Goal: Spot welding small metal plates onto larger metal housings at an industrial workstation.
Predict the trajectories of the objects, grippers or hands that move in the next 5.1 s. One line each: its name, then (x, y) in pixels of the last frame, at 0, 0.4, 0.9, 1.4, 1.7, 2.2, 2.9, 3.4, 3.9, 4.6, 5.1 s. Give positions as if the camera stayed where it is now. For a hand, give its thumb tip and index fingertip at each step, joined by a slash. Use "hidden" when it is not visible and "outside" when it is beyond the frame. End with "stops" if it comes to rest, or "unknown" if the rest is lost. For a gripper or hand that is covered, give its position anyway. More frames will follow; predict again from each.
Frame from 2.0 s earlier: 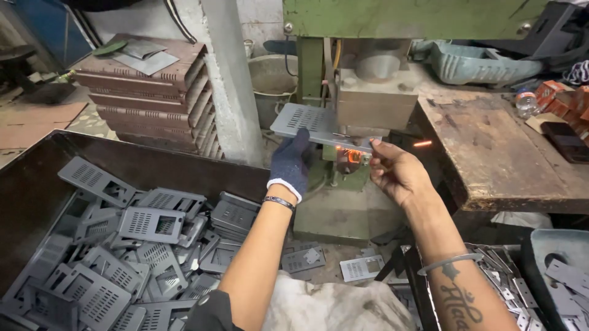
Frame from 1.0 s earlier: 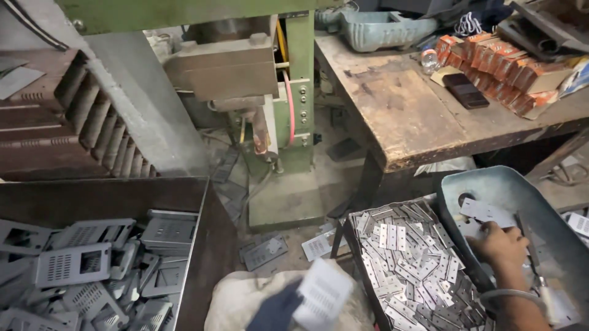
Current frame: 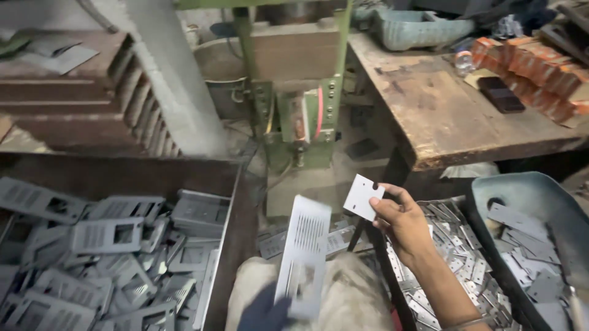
gray slotted metal housing: (305, 256) (304, 208) (295, 204) (294, 207) (294, 207) (294, 207) (295, 209) (335, 176) (306, 124) (303, 129) (304, 117)
small square metal plate: (364, 197) (307, 215) (298, 229) (295, 229) (294, 228) (294, 228) (293, 230) (332, 201) (309, 134) (307, 133) (308, 127)
left hand: (287, 327)/(290, 307) (279, 244)/(287, 231) (277, 247)/(281, 229) (272, 245)/(280, 232) (272, 242)/(280, 232) (271, 244)/(277, 231) (270, 245)/(276, 233) (302, 214)/(310, 198) (288, 143)/(293, 137) (285, 149)/(287, 141) (285, 146)/(285, 135)
right hand: (376, 203)/(382, 188) (316, 215)/(321, 207) (305, 230)/(311, 226) (310, 217)/(314, 209) (309, 216)/(313, 209) (309, 216)/(313, 208) (309, 218)/(315, 212) (355, 188)/(358, 184) (326, 118)/(322, 118) (325, 116)/(322, 116) (324, 109)/(325, 113)

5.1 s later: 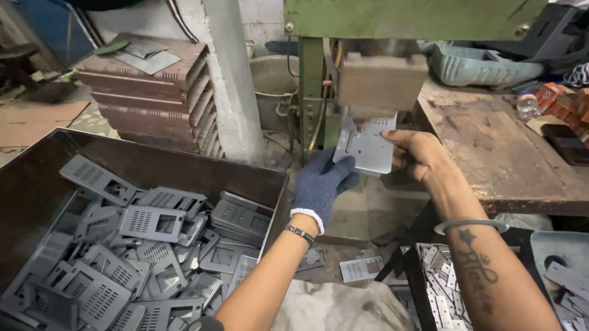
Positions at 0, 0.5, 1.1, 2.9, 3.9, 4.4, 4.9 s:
gray slotted metal housing: (242, 273) (242, 273) (242, 273) hidden (148, 172) (214, 179) (321, 198)
left hand: (348, 163)/(347, 152) (348, 161)/(346, 151) (348, 155)/(346, 144) (241, 283)/(231, 278) (70, 199)/(120, 177) (202, 189)/(205, 179) (310, 213)/(313, 197)

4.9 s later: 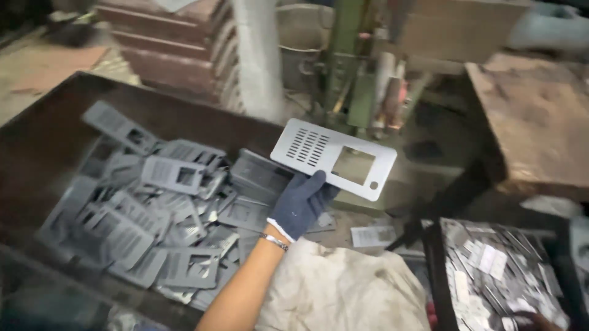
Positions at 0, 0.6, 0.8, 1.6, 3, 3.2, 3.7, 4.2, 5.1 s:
gray slotted metal housing: (333, 159) (362, 180) (364, 183) (349, 169) (342, 167) (342, 166) (345, 157) (352, 139) (366, 85)
small metal hinge: hidden (519, 305) (499, 243) (362, 192) (362, 191) (362, 190) (368, 181) (377, 163) (389, 101)
left hand: (320, 173)/(325, 158) (349, 197)/(354, 181) (354, 202)/(358, 186) (343, 195)/(346, 180) (330, 187)/(336, 182) (331, 187)/(336, 183) (336, 180)/(339, 169) (342, 165)/(349, 160) (357, 100)/(349, 96)
right hand: (545, 318)/(550, 297) (524, 306)/(525, 305) (506, 242)/(506, 243) (367, 204)/(373, 199) (392, 201)/(387, 200) (391, 201)/(387, 200) (400, 192)/(397, 191) (415, 173)/(410, 174) (425, 109)/(420, 108)

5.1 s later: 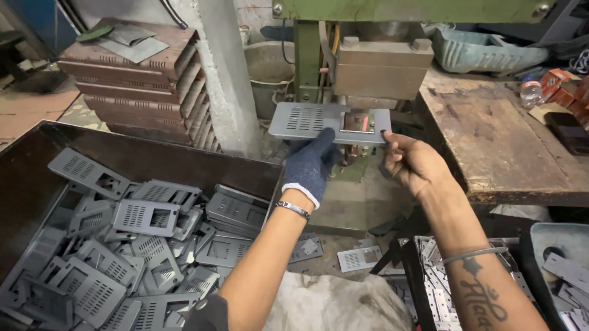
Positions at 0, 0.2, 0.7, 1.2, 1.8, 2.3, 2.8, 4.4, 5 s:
gray slotted metal housing: (330, 123) (331, 124) (335, 127) (340, 125) (338, 125) (324, 122) (320, 122) hidden (349, 195)
small metal hinge: (357, 132) (356, 133) (362, 133) (366, 133) (366, 133) (345, 129) hidden hidden (333, 209)
small square metal plate: hidden hidden hidden hidden hidden hidden hidden (527, 195) (357, 213)
left hand: (328, 134)/(321, 131) (329, 135)/(323, 133) (308, 133)/(305, 131) (314, 131)/(310, 130) (318, 131)/(316, 126) (300, 127)/(300, 121) (301, 125)/(305, 123) unknown
right hand: (391, 137)/(386, 136) (390, 137)/(387, 137) (393, 135)/(398, 147) (399, 136)/(399, 141) (398, 136)/(396, 142) (379, 131)/(378, 136) (405, 143)/(399, 150) (535, 211)/(540, 198) (359, 216)/(368, 197)

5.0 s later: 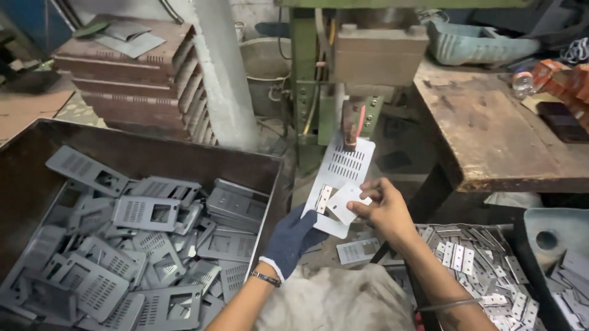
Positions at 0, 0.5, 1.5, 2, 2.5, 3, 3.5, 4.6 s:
gray slotted metal housing: (340, 184) (335, 183) (337, 189) (335, 189) (336, 190) (335, 192) (338, 195) (381, 173)
small metal hinge: (324, 199) (316, 199) (316, 203) (315, 202) (316, 202) (314, 203) (316, 202) (354, 178)
small square metal plate: (348, 202) (333, 204) (333, 209) (331, 208) (332, 209) (330, 210) (332, 211) (371, 190)
left hand: (312, 213)/(320, 206) (310, 216)/(318, 205) (307, 217)/(316, 210) (307, 217)/(315, 210) (307, 217)/(315, 210) (307, 218)/(312, 209) (309, 217)/(314, 212) (343, 193)/(347, 187)
right hand: (349, 204)/(359, 186) (333, 204)/(342, 190) (348, 200)/(349, 199) (348, 199)/(349, 200) (347, 200)/(350, 199) (347, 202)/(350, 203) (350, 204)/(350, 202) (393, 186)/(394, 185)

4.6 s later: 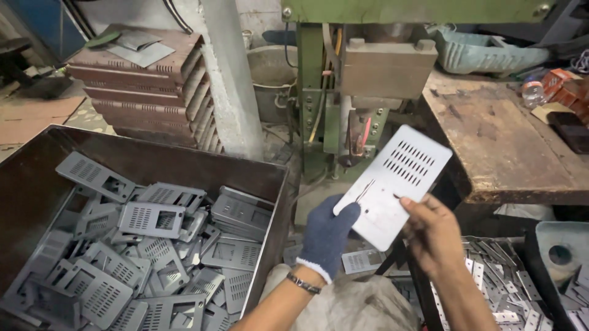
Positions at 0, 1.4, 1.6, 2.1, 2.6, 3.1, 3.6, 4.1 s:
gray slotted metal housing: (393, 187) (375, 135) (376, 135) (375, 140) (382, 129) (380, 138) (447, 199) hidden
small metal hinge: (364, 191) (351, 135) (351, 133) (353, 133) (354, 132) (392, 172) (423, 206) hidden
small square metal plate: (382, 204) (370, 144) (371, 143) (372, 146) (376, 138) (375, 145) (445, 212) hidden
left hand: (354, 206)/(358, 201) (344, 147)/(348, 146) (346, 144)/(349, 143) (344, 147)/(348, 145) (343, 144)/(345, 138) (345, 145)/(346, 138) (361, 202)/(363, 194) (283, 212)/(271, 200)
right hand: (404, 200)/(406, 198) (391, 134)/(389, 135) (393, 132)/(390, 133) (394, 134)/(394, 134) (398, 128)/(397, 129) (398, 128)/(400, 130) (480, 197)/(468, 194) outside

